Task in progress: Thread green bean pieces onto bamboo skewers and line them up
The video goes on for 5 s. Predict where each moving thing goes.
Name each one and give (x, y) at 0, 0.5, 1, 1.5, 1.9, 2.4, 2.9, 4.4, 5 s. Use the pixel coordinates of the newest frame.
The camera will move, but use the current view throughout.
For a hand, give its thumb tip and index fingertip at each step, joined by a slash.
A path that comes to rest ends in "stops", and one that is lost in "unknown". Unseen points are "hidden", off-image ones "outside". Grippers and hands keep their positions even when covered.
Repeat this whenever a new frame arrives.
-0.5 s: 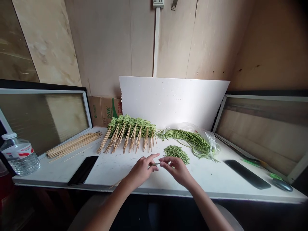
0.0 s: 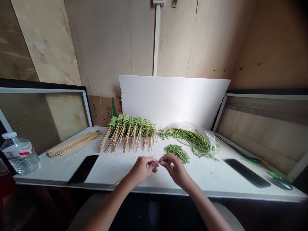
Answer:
bamboo skewer: (135, 173) (133, 173) (134, 173) (134, 171) (134, 171) (135, 170) (138, 165) stops
green bean piece: (151, 165) (152, 167) hidden hidden hidden hidden (144, 161) (146, 164) hidden
green bean piece: (158, 162) (153, 167) (156, 166) hidden hidden hidden (146, 161) (148, 163) hidden
green bean piece: hidden hidden (168, 160) (157, 161) (156, 161) (155, 163) (148, 160) (149, 161) hidden
left hand: (160, 163)/(161, 168) (156, 157)/(156, 162) (157, 159)/(155, 162) (156, 156)/(153, 157) (156, 158)/(153, 158) (153, 164)/(155, 168) (150, 155)/(150, 157) (155, 154)/(153, 157) (157, 158)/(156, 161)
right hand: (162, 161)/(161, 164) (167, 157)/(167, 160) (167, 159)/(167, 163) (161, 163)/(161, 163) (161, 161)/(160, 163) (156, 164)/(156, 168) (172, 154)/(172, 157) (175, 150)/(175, 156) (158, 160)/(157, 160)

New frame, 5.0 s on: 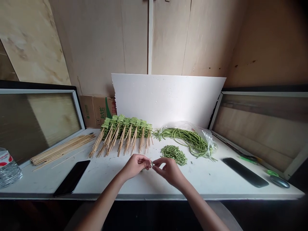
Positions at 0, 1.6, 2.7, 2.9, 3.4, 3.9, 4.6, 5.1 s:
bamboo skewer: (132, 171) (132, 170) (132, 157) (136, 152) (140, 154) stops
green bean piece: hidden (140, 166) (143, 155) (147, 149) (152, 151) stops
green bean piece: hidden (142, 166) (145, 155) (149, 148) (155, 151) stops
green bean piece: hidden (144, 164) (147, 155) (151, 148) (157, 150) stops
green bean piece: hidden (182, 154) (170, 151) (173, 147) stops
left hand: (152, 162)/(152, 165) (129, 173)/(127, 174) (132, 159)/(132, 161) (133, 153)/(136, 154) (138, 152)/(139, 156) (140, 154)/(140, 156) (138, 154)/(138, 158) (138, 154)/(138, 158)
right hand: (153, 164)/(152, 164) (181, 152)/(181, 155) (170, 150)/(169, 152) (174, 146)/(172, 148) (175, 146)/(171, 146) (174, 146)/(170, 148) stops

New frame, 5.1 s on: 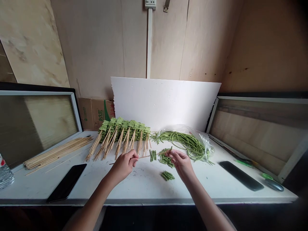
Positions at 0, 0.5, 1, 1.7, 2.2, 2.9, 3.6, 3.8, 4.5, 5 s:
green bean piece: (170, 151) (169, 150) (171, 150) (168, 152) (167, 153) (161, 154) (169, 150) stops
left hand: (136, 158)/(136, 162) (136, 156)/(136, 160) (133, 157)/(139, 160) (131, 157)/(138, 158) (130, 158)/(138, 159) (137, 157)/(142, 160) (136, 155)/(140, 158) stops
right hand: (171, 150)/(169, 151) (170, 151)/(167, 151) (171, 151)/(170, 151) (168, 153)/(167, 153) (167, 153)/(167, 153) (161, 157)/(160, 157) (170, 150)/(168, 148) stops

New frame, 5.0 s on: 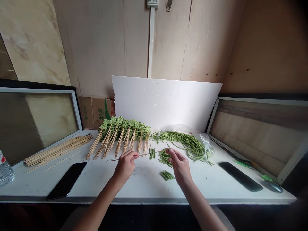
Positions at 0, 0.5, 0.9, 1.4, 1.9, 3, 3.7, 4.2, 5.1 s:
green bean piece: (168, 147) (169, 147) (168, 148) (164, 153) (161, 153) (155, 149) (159, 151) stops
green bean piece: hidden hidden hidden hidden hidden (169, 164) (174, 149) (173, 147) (172, 148)
left hand: (133, 156)/(139, 158) (134, 157)/(140, 159) (135, 158)/(141, 160) (137, 159)/(143, 161) (137, 159)/(144, 160) (136, 155)/(139, 157) (139, 156)/(143, 159) (138, 157)/(142, 159) (136, 157)/(142, 159)
right hand: (170, 150)/(168, 149) (170, 150)/(168, 150) (170, 151)/(167, 151) (165, 154)/(163, 155) (164, 155)/(162, 155) (167, 165)/(169, 166) (176, 149)/(175, 151) (175, 149)/(171, 148) (173, 148)/(171, 148)

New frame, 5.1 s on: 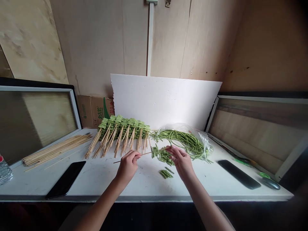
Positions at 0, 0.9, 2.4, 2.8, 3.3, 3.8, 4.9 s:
green bean piece: (171, 146) (170, 146) (172, 145) (171, 167) hidden hidden hidden
green bean piece: (169, 170) (169, 170) (169, 170) (169, 169) (173, 147) (173, 145) (170, 146)
right hand: (173, 146)/(170, 146) (171, 148)/(169, 148) (171, 147)/(167, 143) (170, 172)/(171, 173) (175, 148)/(173, 149) (175, 146)/(171, 147) (172, 148)/(169, 149)

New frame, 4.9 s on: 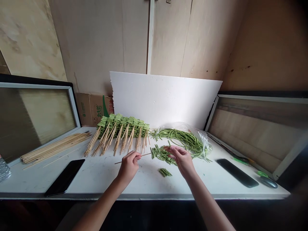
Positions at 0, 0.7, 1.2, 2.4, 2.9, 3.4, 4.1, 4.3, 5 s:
green bean piece: (169, 145) (167, 147) (165, 148) (163, 150) (160, 151) (155, 147) (155, 146) (157, 145) (159, 147)
green bean piece: hidden hidden hidden hidden hidden (167, 171) (169, 158) (173, 145) (173, 144)
right hand: (171, 147)/(169, 147) (167, 149)/(165, 149) (166, 150)/(164, 150) (163, 152)/(161, 153) (161, 152)/(159, 152) (166, 174)/(172, 170) (167, 159)/(168, 159) (174, 148)/(171, 148) (174, 145)/(171, 145)

